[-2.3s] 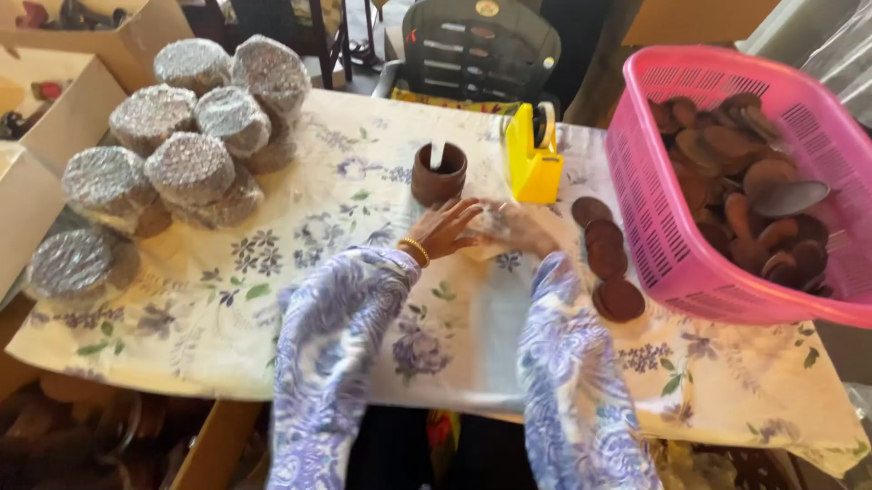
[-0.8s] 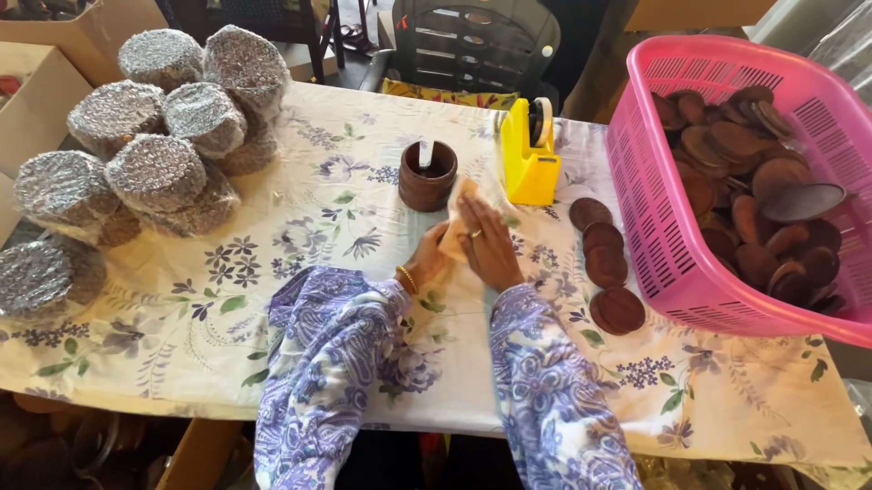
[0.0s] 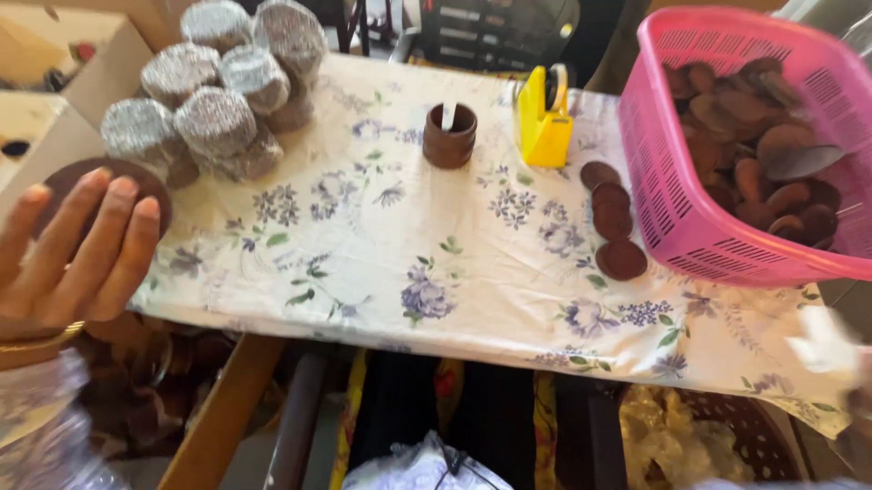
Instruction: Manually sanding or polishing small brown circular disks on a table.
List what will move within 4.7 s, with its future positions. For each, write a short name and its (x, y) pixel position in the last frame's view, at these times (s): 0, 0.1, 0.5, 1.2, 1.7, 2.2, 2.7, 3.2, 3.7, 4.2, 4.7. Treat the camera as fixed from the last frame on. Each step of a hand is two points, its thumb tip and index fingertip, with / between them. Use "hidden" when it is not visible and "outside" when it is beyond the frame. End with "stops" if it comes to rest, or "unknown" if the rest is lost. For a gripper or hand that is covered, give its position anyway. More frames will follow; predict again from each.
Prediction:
brown wooden disk: (106, 201) (105, 179) (442, 173) (481, 220) (484, 221) (488, 222) (491, 224) hidden hidden hidden (481, 223)
beige piece of sandpaper: (824, 340) (864, 287) (513, 158) (494, 201) (495, 208) (495, 210) (503, 218) (484, 218) (484, 212) (485, 218) (496, 214)
left hand: (154, 209)/(153, 185) (155, 188)/(156, 162) (422, 171)/(427, 167) (466, 211)/(478, 218) (475, 210)/(485, 203) (476, 213)/(484, 235) (482, 215)/(496, 217) (466, 208)/(477, 199) (472, 216)/(478, 205) (472, 215)/(489, 212) (478, 214)/(492, 199)
right hand: (564, 197)/(568, 199) (572, 195)/(575, 201) (531, 154)/(526, 181) (485, 225)/(486, 204) (477, 239)/(481, 209) (492, 231)/(496, 198) (507, 218)/(510, 196) (483, 239)/(485, 207) (479, 244)/(481, 211) (484, 240)/(490, 207) (489, 240)/(493, 208)

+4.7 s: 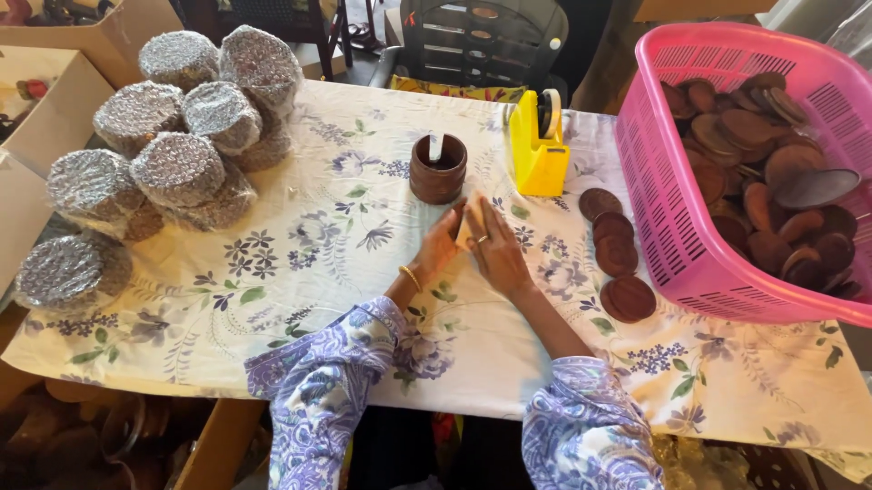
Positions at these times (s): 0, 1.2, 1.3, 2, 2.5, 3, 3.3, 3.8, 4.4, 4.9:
beige piece of sandpaper: (474, 212) (481, 214) (475, 214) (481, 213) (489, 220) (490, 219) (488, 218) (484, 222) (456, 214) (464, 206)
left hand: (456, 214)/(470, 197) (471, 229)/(477, 216) (468, 236)/(469, 229) (469, 228)/(468, 217) (475, 229)/(480, 213) (470, 225)/(470, 212) (473, 225)/(476, 211) (466, 222)/(469, 213) (458, 222)/(478, 210) (432, 209)/(473, 207)
right hand: (469, 239)/(470, 206) (493, 224)/(492, 208) (478, 233)/(475, 215) (489, 224)/(489, 198) (489, 223)/(494, 209) (493, 223)/(496, 208) (487, 225)/(492, 213) (482, 226)/(487, 217) (462, 236)/(458, 210) (459, 243)/(452, 213)

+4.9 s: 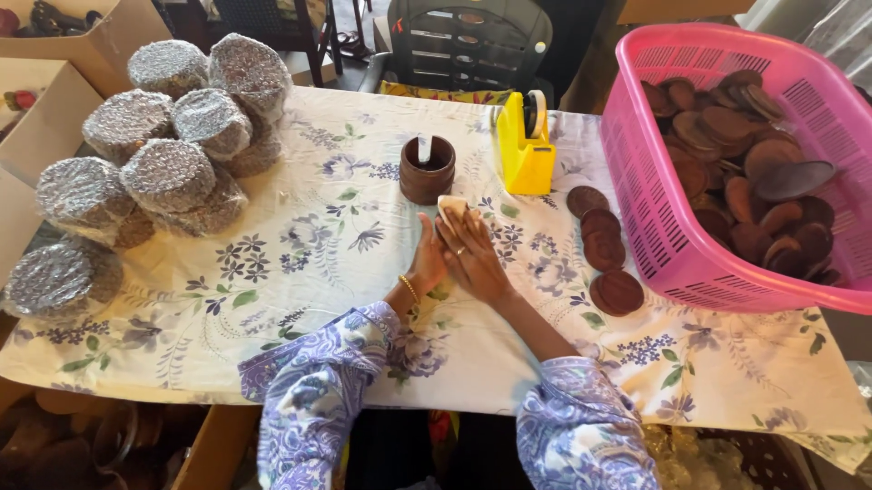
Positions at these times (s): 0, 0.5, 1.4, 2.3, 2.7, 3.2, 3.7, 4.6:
brown wooden disk: hidden (411, 218) (370, 234) stops
brown wooden disk: (604, 249) (615, 249) (461, 236) (456, 245) (452, 242) (452, 239) (460, 238) (446, 251)
beige piece of sandpaper: (452, 211) (568, 219) (474, 219) (474, 225) (469, 235) (474, 228) (479, 234) (458, 241)
left hand: (421, 215)/(461, 212) (415, 234)/(398, 198) (446, 224)/(467, 210) (455, 250)/(461, 231) (451, 249)/(458, 233) (450, 246)/(455, 231) (460, 244)/(458, 232) (455, 253)/(460, 237)
right hand: (448, 248)/(440, 218) (566, 212)/(577, 201) (454, 256)/(477, 205) (467, 253)/(468, 234) (467, 248)/(466, 229) (475, 235)/(471, 214) (483, 237)/(485, 220) (468, 250)/(461, 229)

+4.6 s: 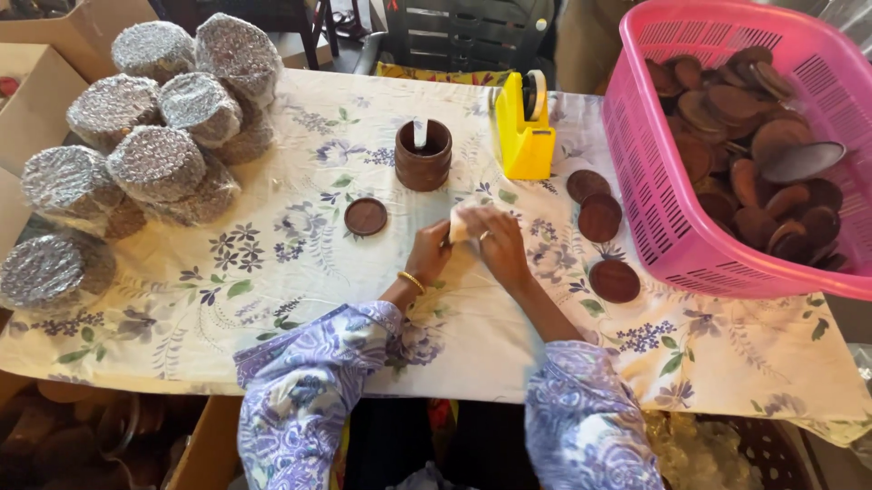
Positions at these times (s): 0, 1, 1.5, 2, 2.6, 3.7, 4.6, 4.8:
brown wooden disk: (447, 234) (463, 212) (465, 206) (467, 201) (466, 204) (460, 205) (465, 219) (456, 203)
beige piece of sandpaper: (459, 225) (481, 208) (465, 181) (487, 204) (485, 202) (488, 188) (476, 196) (471, 199)
left hand: (456, 237)/(461, 221) (463, 218)/(461, 210) (460, 214)/(461, 191) (473, 204)/(470, 189) (473, 207)/(470, 195) (439, 193)/(468, 194) (447, 204)/(466, 190) (442, 202)/(469, 194)
right hand: (469, 233)/(462, 212) (486, 212)/(483, 190) (465, 217)/(455, 187) (494, 200)/(491, 176) (484, 207)/(485, 179) (475, 219)/(476, 182) (467, 224)/(464, 213) (457, 235)/(454, 218)

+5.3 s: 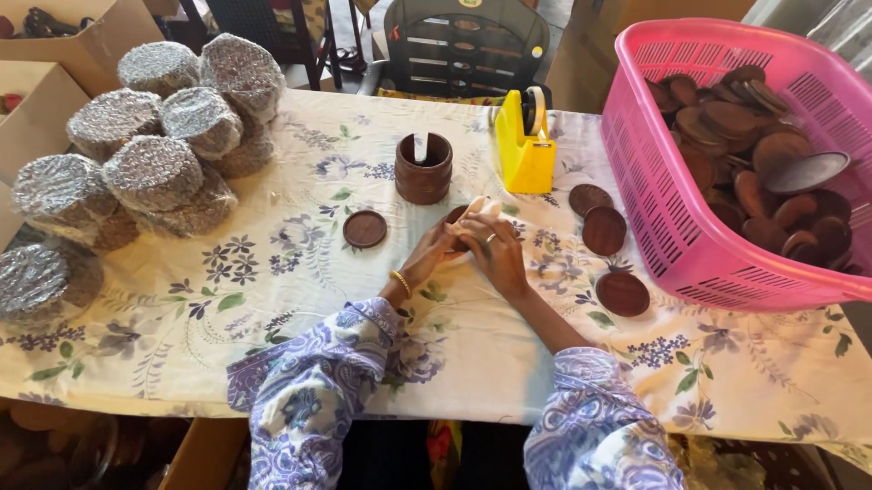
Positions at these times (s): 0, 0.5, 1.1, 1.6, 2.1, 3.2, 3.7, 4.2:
brown wooden disk: (459, 222) (464, 235) (464, 231) (460, 245) hidden (469, 234) (466, 235) hidden
left hand: (456, 232)/(469, 210) (467, 249)/(469, 232) (469, 241)/(467, 223) (472, 247)/(469, 228) (463, 253)/(464, 242) (471, 243)/(473, 229) (469, 245)/(467, 236) (462, 247)/(462, 239)
right hand: (464, 236)/(465, 221) (479, 225)/(477, 213) (480, 229)/(475, 199) (477, 233)/(467, 206) (461, 253)/(450, 227) (490, 228)/(483, 204) (482, 231)/(474, 215) (462, 250)/(457, 227)

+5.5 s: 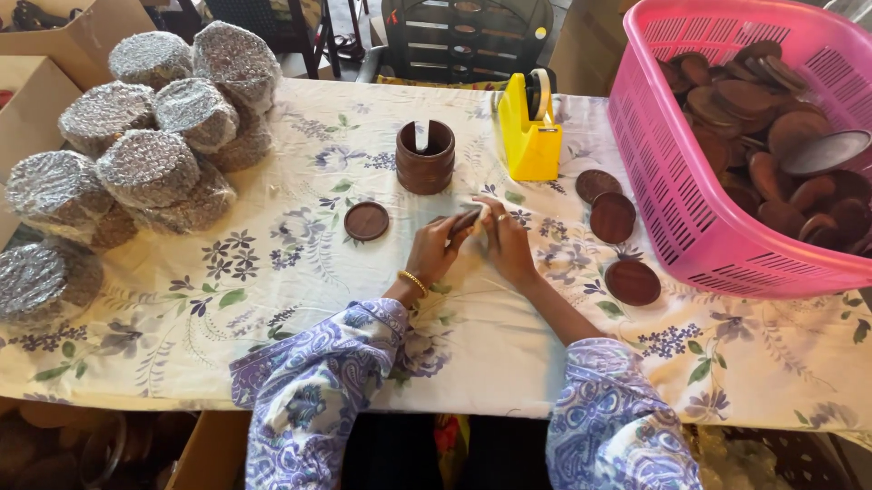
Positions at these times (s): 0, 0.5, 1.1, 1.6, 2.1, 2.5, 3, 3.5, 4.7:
beige piece of sandpaper: (482, 212) (466, 204) (482, 211) (482, 205) (487, 206) (459, 201) (486, 208) (473, 205) (478, 207)
left hand: (467, 230)/(466, 218) (465, 232)/(465, 217) (467, 226)/(464, 208) (467, 226)/(469, 210) (467, 224)/(467, 207) (462, 232)/(461, 222) (471, 223)/(473, 204) (468, 226)/(470, 211) (445, 208)/(478, 203)

